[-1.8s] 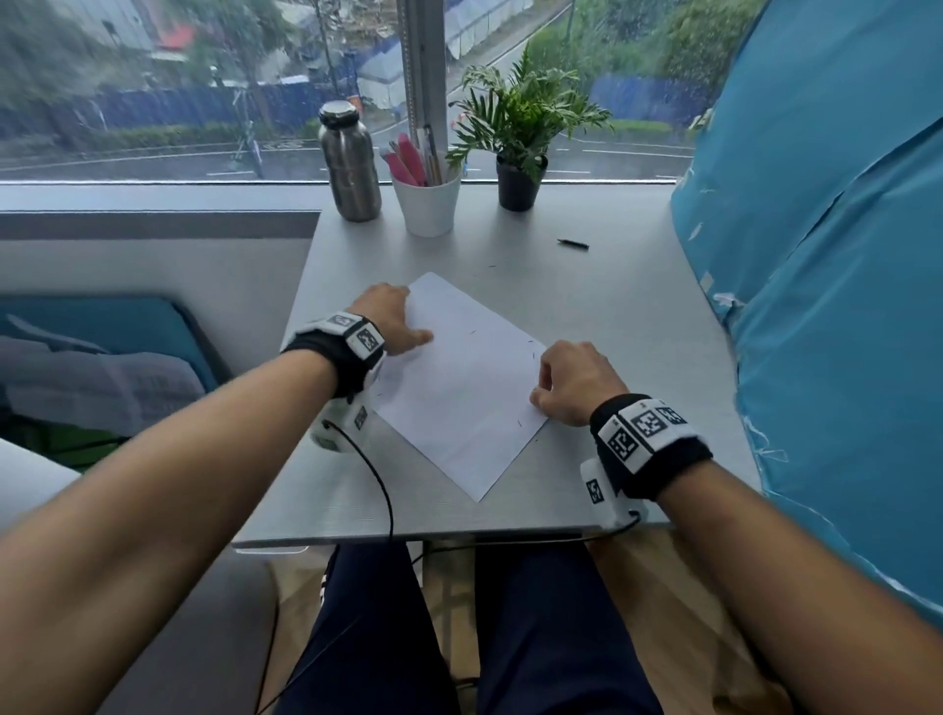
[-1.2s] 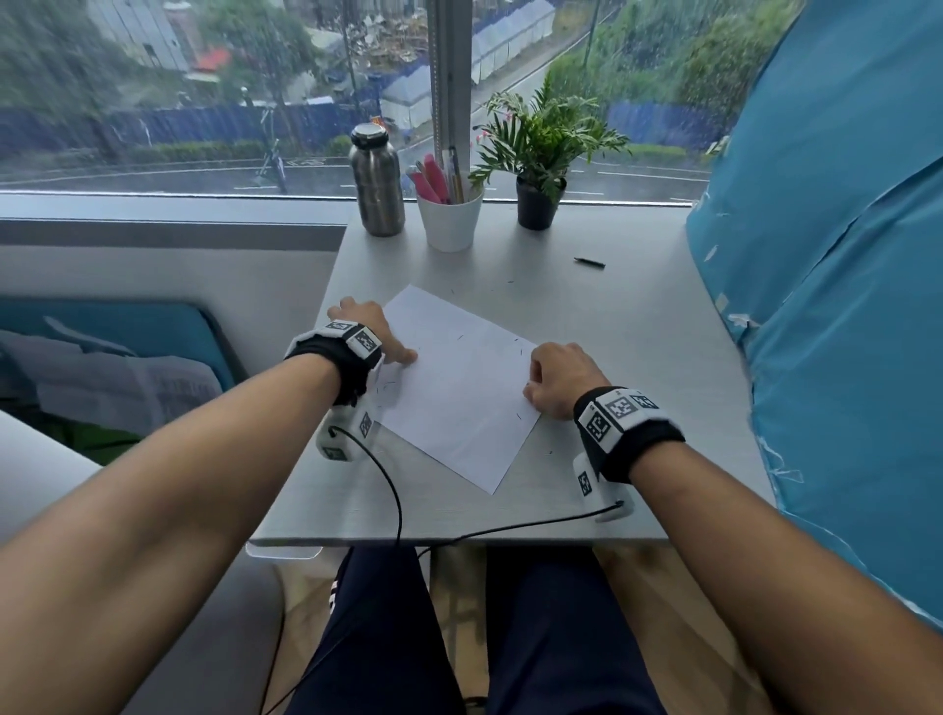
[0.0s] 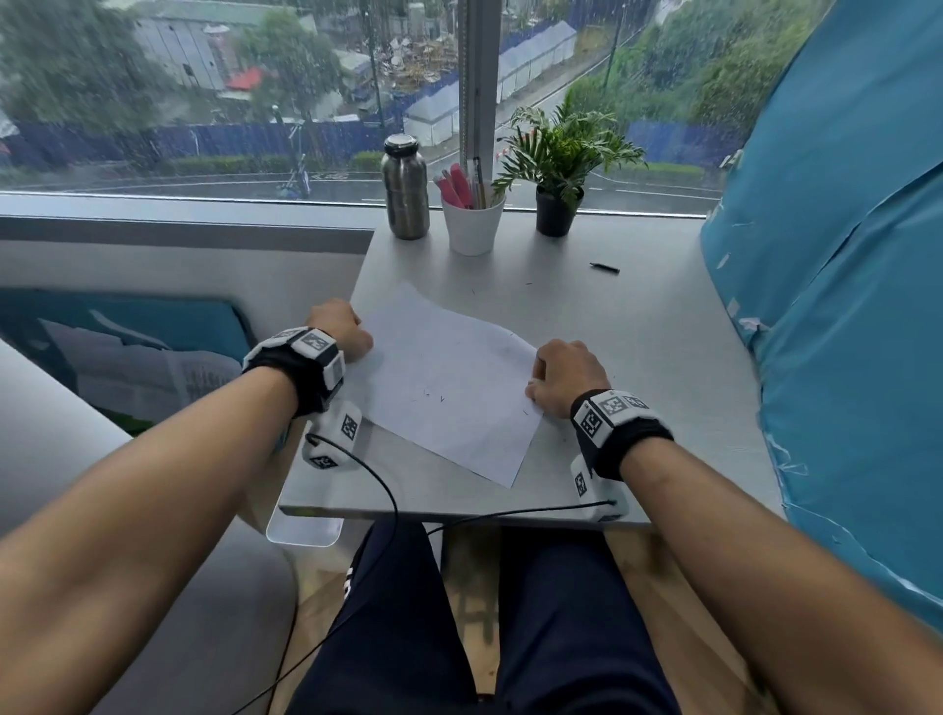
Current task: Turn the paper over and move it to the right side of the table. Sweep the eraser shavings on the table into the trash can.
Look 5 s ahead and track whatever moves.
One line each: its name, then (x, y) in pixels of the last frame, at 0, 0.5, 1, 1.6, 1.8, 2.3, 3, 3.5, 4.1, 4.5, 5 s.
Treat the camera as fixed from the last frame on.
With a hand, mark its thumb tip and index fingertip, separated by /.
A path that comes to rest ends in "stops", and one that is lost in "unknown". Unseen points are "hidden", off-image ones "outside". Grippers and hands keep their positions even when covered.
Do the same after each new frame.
white sheet of paper: (439, 383) (445, 316) (447, 265) (462, 267) (475, 268) (586, 254) (745, 205) (736, 190) (652, 341) (648, 357) (683, 349)
left hand: (364, 339)/(357, 334) (350, 304)/(347, 295) (358, 277)/(344, 264) (369, 294)/(372, 286) (402, 311)/(397, 291) (462, 336)/(444, 320) (636, 436)/(641, 384) (647, 427)/(644, 370) (543, 368)/(515, 321) (619, 409)/(613, 357) (621, 479)/(638, 422)
right hand: (533, 384)/(537, 380) (530, 335)/(546, 338) (539, 270)/(552, 261) (570, 283)/(579, 287) (543, 311)/(549, 319) (591, 285)/(599, 284) (741, 249)/(747, 250) (738, 227)/(746, 227) (698, 332)/(710, 329) (676, 358)/(679, 351) (663, 438)/(675, 414)

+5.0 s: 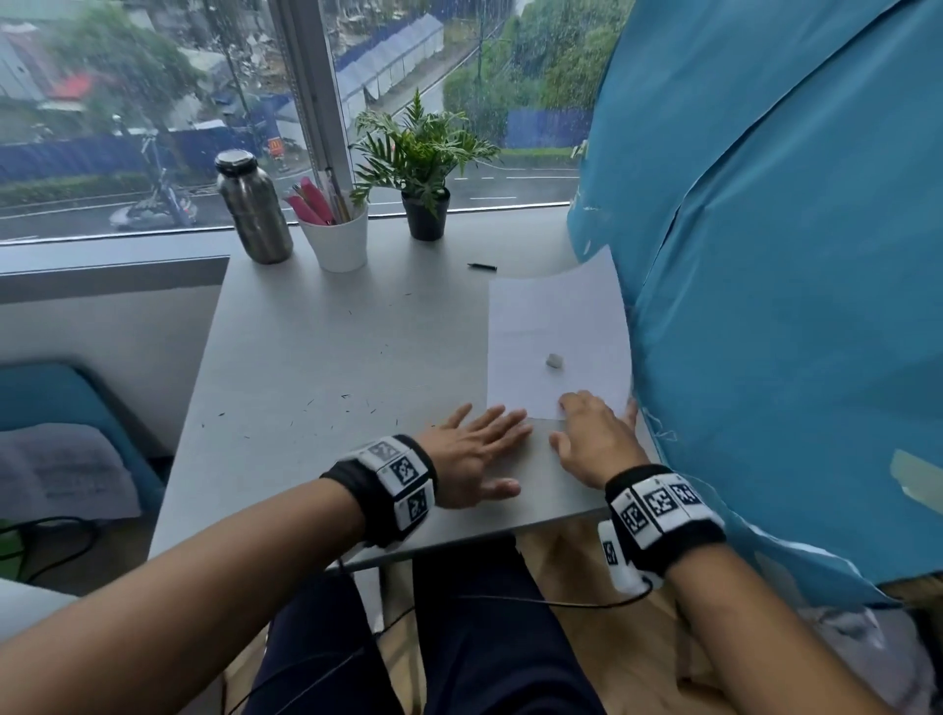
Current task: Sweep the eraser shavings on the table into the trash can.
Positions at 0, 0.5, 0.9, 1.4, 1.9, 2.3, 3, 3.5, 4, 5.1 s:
left hand: (518, 481)/(528, 419) (440, 451)/(404, 387) (450, 519)/(457, 446) (466, 503)/(468, 434) (482, 464)/(476, 393) (377, 412)/(348, 359) (440, 375)/(397, 321) (416, 386)/(363, 331) (439, 323)/(409, 289) (369, 387)/(313, 342)
right hand: (553, 430)/(561, 403) (547, 436)/(562, 395) (540, 451)/(545, 413) stops

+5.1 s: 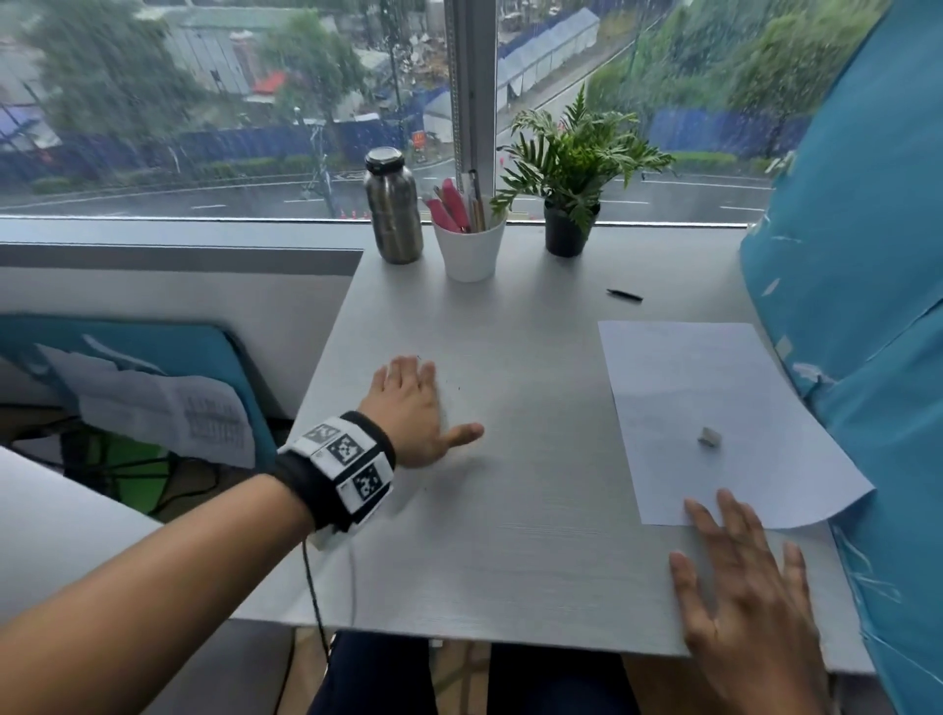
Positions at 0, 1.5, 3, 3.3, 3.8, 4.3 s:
dark eraser shavings: hidden hidden (353, 415) (371, 428) stops
left hand: (477, 425)/(427, 360) (441, 461)/(383, 393) (420, 509)/(422, 423) (387, 679)/(454, 580) outside/(453, 620) (363, 619)/(418, 515)
right hand: (679, 563)/(691, 502) (679, 567)/(688, 506) (683, 563)/(715, 502) stops

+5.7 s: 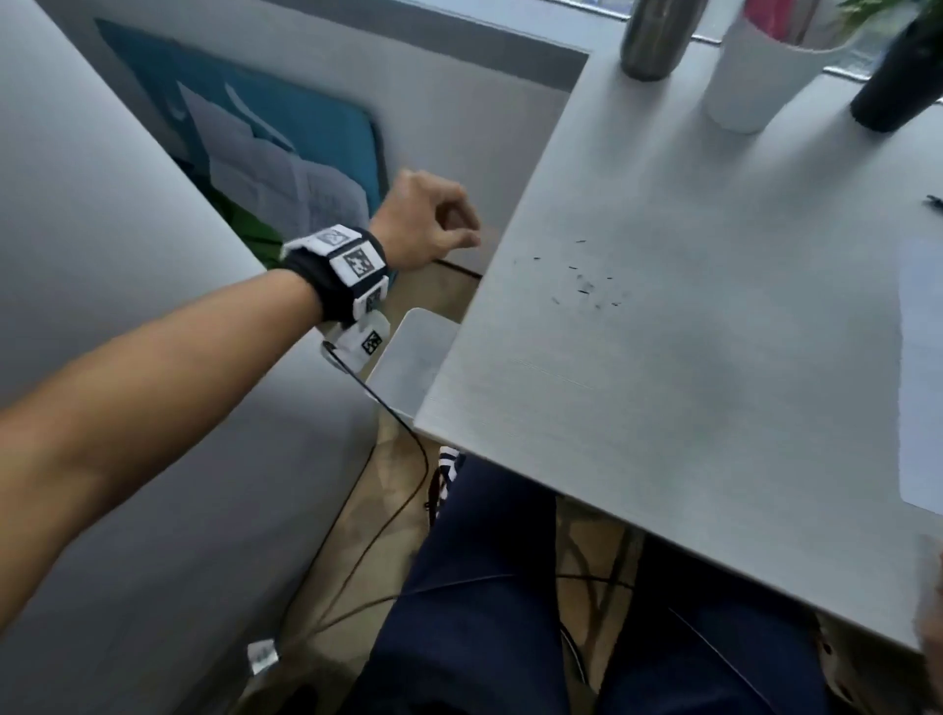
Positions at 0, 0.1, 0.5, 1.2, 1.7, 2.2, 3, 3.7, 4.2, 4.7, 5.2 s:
small white trash can: (413, 361) (413, 361) (413, 361) hidden hidden hidden (427, 310) (421, 311) (430, 296) (423, 323) (421, 338)
dark eraser shavings: (586, 284) (586, 284) (586, 284) (586, 284) (586, 284) (586, 284) (556, 276) (548, 272) hidden hidden hidden

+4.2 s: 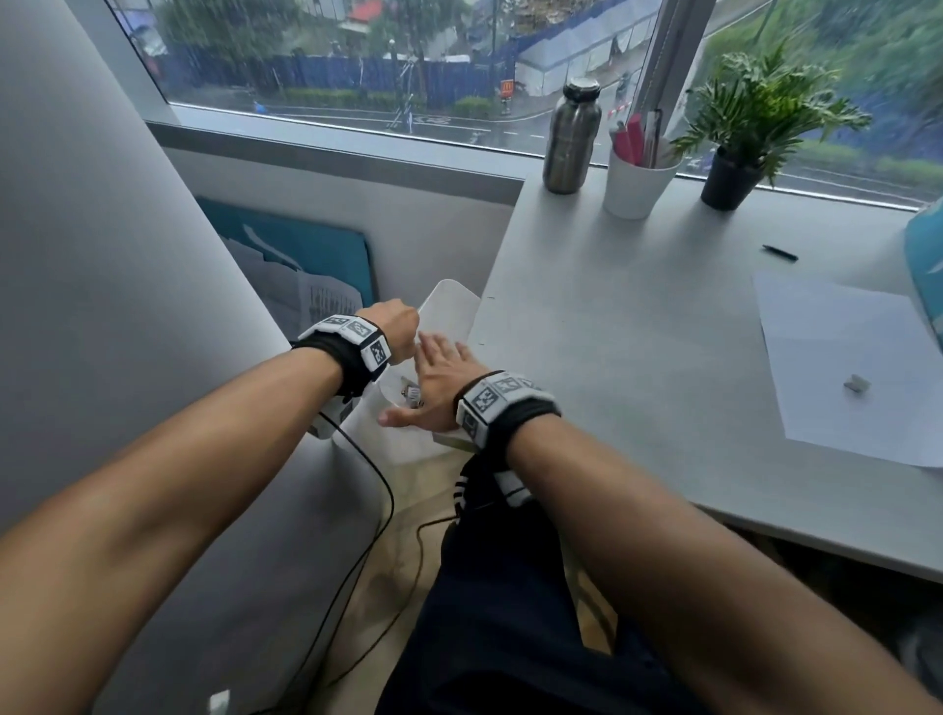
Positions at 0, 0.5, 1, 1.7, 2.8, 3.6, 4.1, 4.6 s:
small white trash can: (430, 346) (427, 366) (427, 377) (422, 370) (422, 339) (432, 324) (437, 337) hidden
left hand: (404, 334)/(397, 331) (402, 337)/(396, 338) (400, 346)/(396, 347) (388, 348)/(381, 349) (396, 313)/(392, 316) (404, 295)/(400, 296) (403, 313)/(399, 317) unknown
right hand: (383, 416)/(423, 339) (403, 403)/(457, 338) (456, 409)/(529, 343) (367, 432)/(411, 358) (390, 357)/(435, 320) (410, 342)/(457, 302) (570, 412)/(548, 305) unknown

